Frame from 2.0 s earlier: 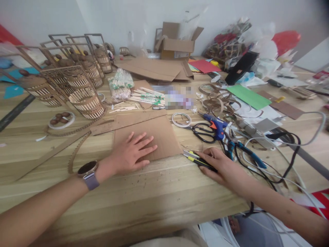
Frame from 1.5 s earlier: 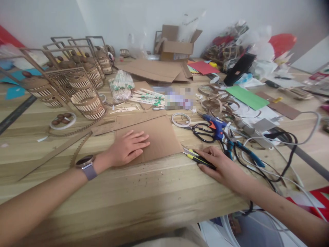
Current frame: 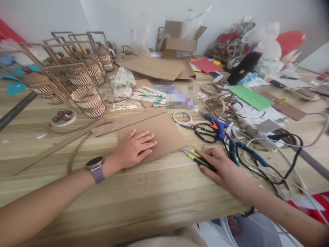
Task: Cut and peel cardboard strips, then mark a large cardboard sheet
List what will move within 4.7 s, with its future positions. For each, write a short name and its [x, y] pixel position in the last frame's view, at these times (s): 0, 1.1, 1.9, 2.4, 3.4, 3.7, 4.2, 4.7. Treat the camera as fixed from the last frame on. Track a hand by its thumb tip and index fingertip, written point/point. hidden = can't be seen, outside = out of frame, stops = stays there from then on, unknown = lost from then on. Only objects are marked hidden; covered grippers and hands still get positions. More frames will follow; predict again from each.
yellow and black utility knife: [199, 160] [185, 168] [173, 170] [164, 174] [153, 177] [151, 179] stops
left hand: [152, 150]/[158, 144] [144, 144]/[153, 141] stops
right hand: [201, 165]/[194, 153] [187, 172]/[179, 160] [178, 177]/[170, 165] [169, 182]/[161, 168] [160, 185]/[152, 174] [159, 186]/[151, 176] [158, 188]/[150, 176] [158, 189]/[150, 179]

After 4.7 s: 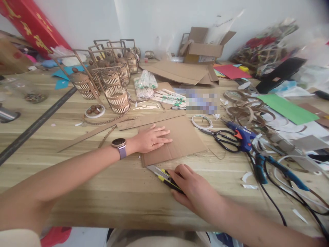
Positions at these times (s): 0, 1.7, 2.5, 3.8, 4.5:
yellow and black utility knife: [167, 178] [176, 197] stops
rectangular cardboard sheet: [171, 141] [166, 137] [168, 132] [163, 130] [163, 130]
narrow cardboard strip: hidden hidden [167, 149] [160, 119] [160, 119]
left hand: [162, 144]/[171, 141] [154, 139]/[152, 139] [136, 150]/[141, 144] [166, 147]/[169, 144] [171, 149]/[171, 151]
right hand: [173, 188]/[165, 177] [205, 153]/[203, 152] [201, 146]/[205, 133] [162, 156]/[170, 165] [167, 153]/[169, 165]

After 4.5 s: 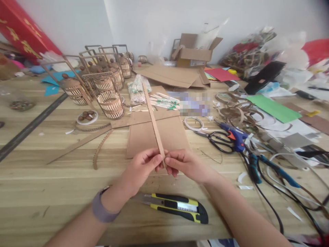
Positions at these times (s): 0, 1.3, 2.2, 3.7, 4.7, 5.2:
narrow cardboard strip: [154, 124] [152, 127] [151, 136] [144, 140] [163, 139] [164, 139]
left hand: [166, 154]/[167, 156] [163, 158]/[161, 160] [162, 154]/[160, 160] [159, 160]/[157, 166] [161, 166]/[164, 172] [159, 166]/[163, 170]
right hand: [162, 159]/[165, 171] [166, 162]/[168, 169] [164, 163]/[161, 168] [169, 159]/[167, 164] [167, 164]/[164, 168] [168, 164]/[166, 162]

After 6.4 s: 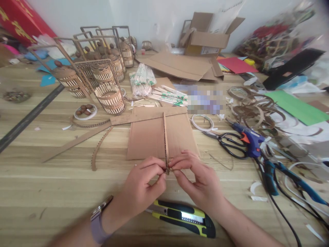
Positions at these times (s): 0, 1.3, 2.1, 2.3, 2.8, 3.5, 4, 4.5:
narrow cardboard strip: [166, 143] [167, 144] [168, 146] [170, 143] [168, 148] [168, 150] [168, 152] [167, 153]
left hand: [162, 172]/[165, 184] [168, 171]/[163, 149] [169, 171]/[163, 147] [169, 168]/[162, 146] [169, 171]/[161, 146] [169, 169]/[161, 145] [168, 171]/[161, 146] [169, 168]/[160, 145]

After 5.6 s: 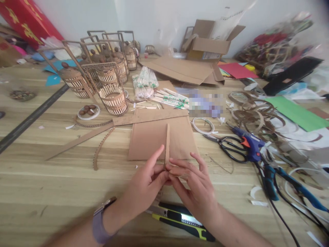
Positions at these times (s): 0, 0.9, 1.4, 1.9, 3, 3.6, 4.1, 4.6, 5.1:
narrow cardboard strip: [167, 158] [168, 158] [167, 159] [168, 163] [166, 163] [166, 163] [169, 166] [167, 166] [166, 168]

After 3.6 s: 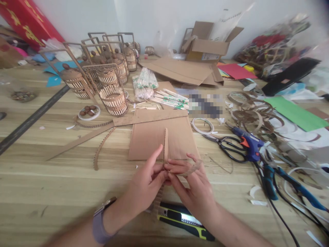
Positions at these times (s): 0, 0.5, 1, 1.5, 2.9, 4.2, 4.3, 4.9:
narrow cardboard strip: [166, 163] [168, 166] [167, 166] [166, 167] [161, 168] [166, 168] stops
left hand: [170, 169]/[163, 146] [172, 173]/[164, 148] [171, 171]/[163, 147] [171, 171]/[161, 145] [167, 165]/[152, 145] [170, 169]/[160, 146] stops

